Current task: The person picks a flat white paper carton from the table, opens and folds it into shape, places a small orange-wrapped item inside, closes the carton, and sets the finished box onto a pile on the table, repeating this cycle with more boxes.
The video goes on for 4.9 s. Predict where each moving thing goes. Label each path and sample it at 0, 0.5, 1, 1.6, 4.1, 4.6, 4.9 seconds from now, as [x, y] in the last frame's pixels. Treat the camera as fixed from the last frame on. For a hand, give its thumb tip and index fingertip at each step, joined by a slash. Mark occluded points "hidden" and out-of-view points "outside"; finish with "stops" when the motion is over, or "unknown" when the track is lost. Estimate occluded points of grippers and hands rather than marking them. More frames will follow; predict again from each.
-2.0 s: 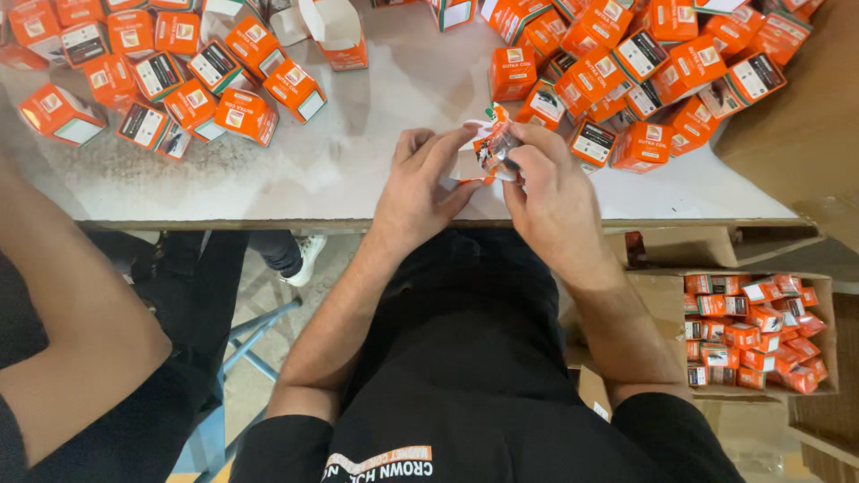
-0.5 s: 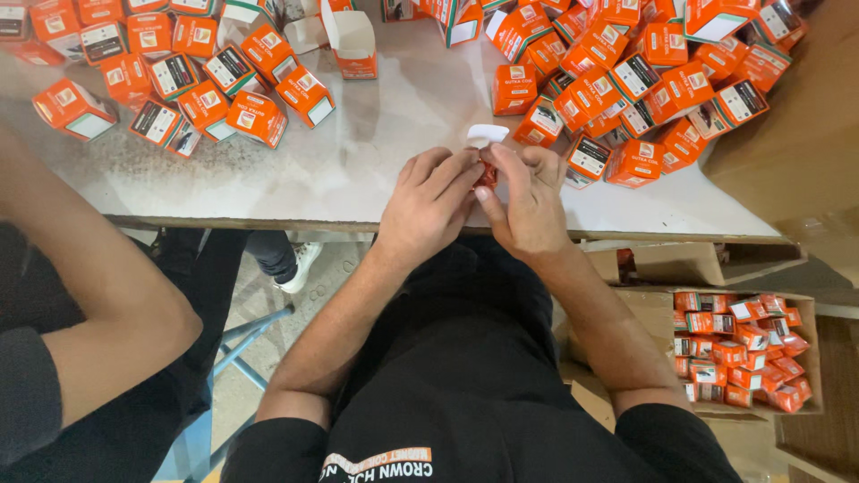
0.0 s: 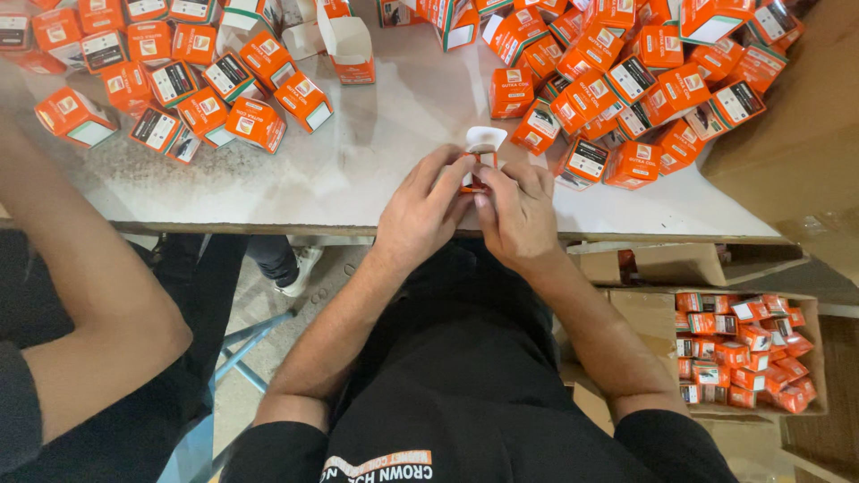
small orange and white carton: [481, 169] [483, 179] [474, 177] [533, 165] [567, 139] stops
left hand: [470, 200]/[471, 162] [471, 204]/[456, 175] [469, 203]/[469, 184] [500, 201]/[519, 179] outside outside [399, 73]/[391, 43]
right hand: [483, 195]/[487, 171] [489, 195]/[481, 165] [484, 195]/[484, 177] [531, 198]/[531, 170] [497, 211]/[503, 198] [483, 187]/[496, 153] [434, 159]/[435, 119]

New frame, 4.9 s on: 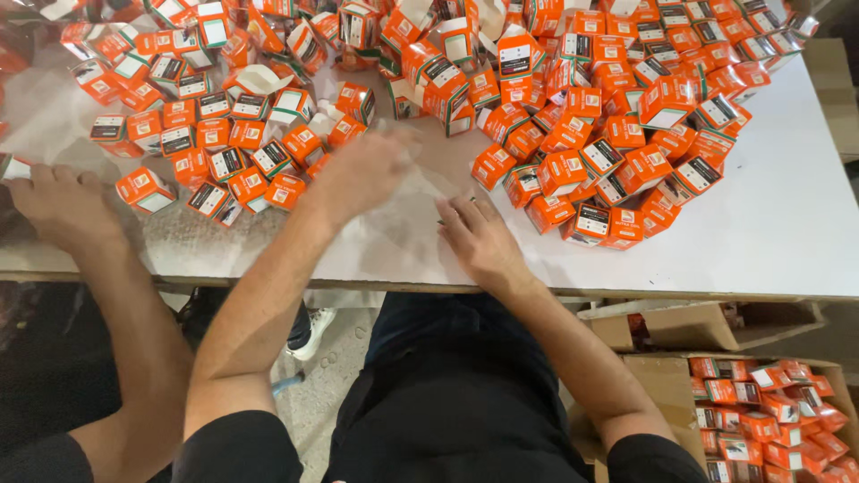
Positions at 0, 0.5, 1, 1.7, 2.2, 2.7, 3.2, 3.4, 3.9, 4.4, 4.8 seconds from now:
small orange and white carton: [344, 131] [455, 219] [467, 237] [467, 238] [467, 234] [459, 239] [464, 237] [465, 241] [467, 235] [466, 241] [474, 246]
orange-wrapped item: hidden hidden hidden [505, 276] [471, 241] [477, 234] [476, 244] [475, 243] [474, 236] hidden hidden
left hand: [409, 159]/[403, 137] [436, 235]/[442, 224] [445, 265]/[452, 252] [475, 260]/[471, 220] [468, 264]/[471, 220] [480, 261]/[468, 218] [476, 266]/[470, 233] [471, 265]/[470, 233] [473, 263]/[474, 247] [472, 263]/[462, 244] [472, 270]/[458, 253]
right hand: [438, 229]/[439, 195] [492, 229]/[495, 207] [492, 234]/[497, 217] [501, 287]/[513, 246] [460, 256]/[476, 222] [490, 252]/[490, 231] [485, 248]/[485, 229] [480, 259]/[483, 233] [488, 262]/[495, 230] [482, 262]/[480, 237] [483, 272]/[486, 238]

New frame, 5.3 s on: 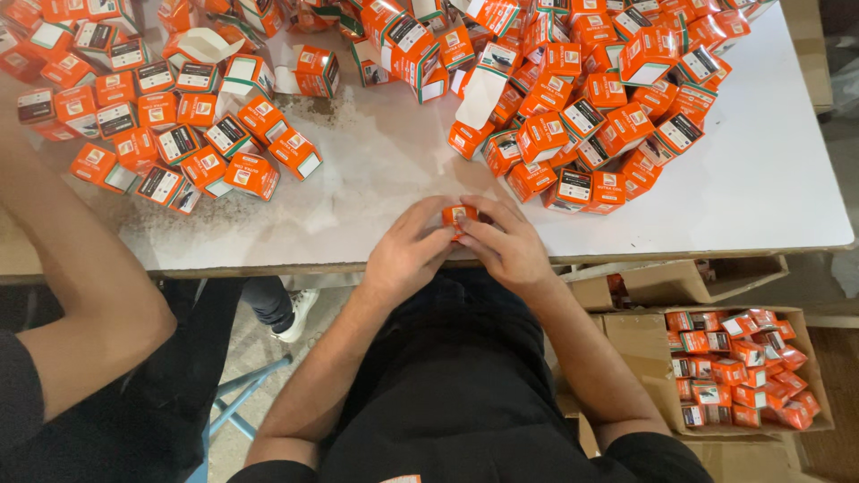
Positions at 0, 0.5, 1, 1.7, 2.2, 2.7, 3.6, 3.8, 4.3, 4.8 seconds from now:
small orange and white carton: [532, 180] [532, 180] [575, 160] [595, 123] hidden hidden hidden hidden hidden hidden
small orange and white carton: [459, 219] [581, 168] [616, 139] hidden hidden hidden hidden hidden hidden hidden
bunch of orange boxes: [601, 115] [606, 115] [625, 97] [645, 63] [636, 62] stops
orange-wrapped item: hidden hidden hidden hidden hidden hidden [478, 221] [496, 217] [512, 213] [494, 219]
left hand: [453, 246]/[449, 229] [510, 221]/[496, 121] [591, 189]/[559, 83] [607, 160]/[573, 62] outside outside [375, 71]/[409, 23] [348, 7]/outside [462, 238]/[461, 204] [450, 246]/[437, 217]
right hand: [464, 244]/[463, 222] [565, 196]/[617, 161] [601, 155]/[656, 103] [634, 106]/[693, 54] [591, 205]/[591, 193] [543, 212]/[546, 200] [474, 219]/[472, 197] [494, 208]/[482, 193] [491, 204]/[503, 187] [477, 199]/[486, 201]

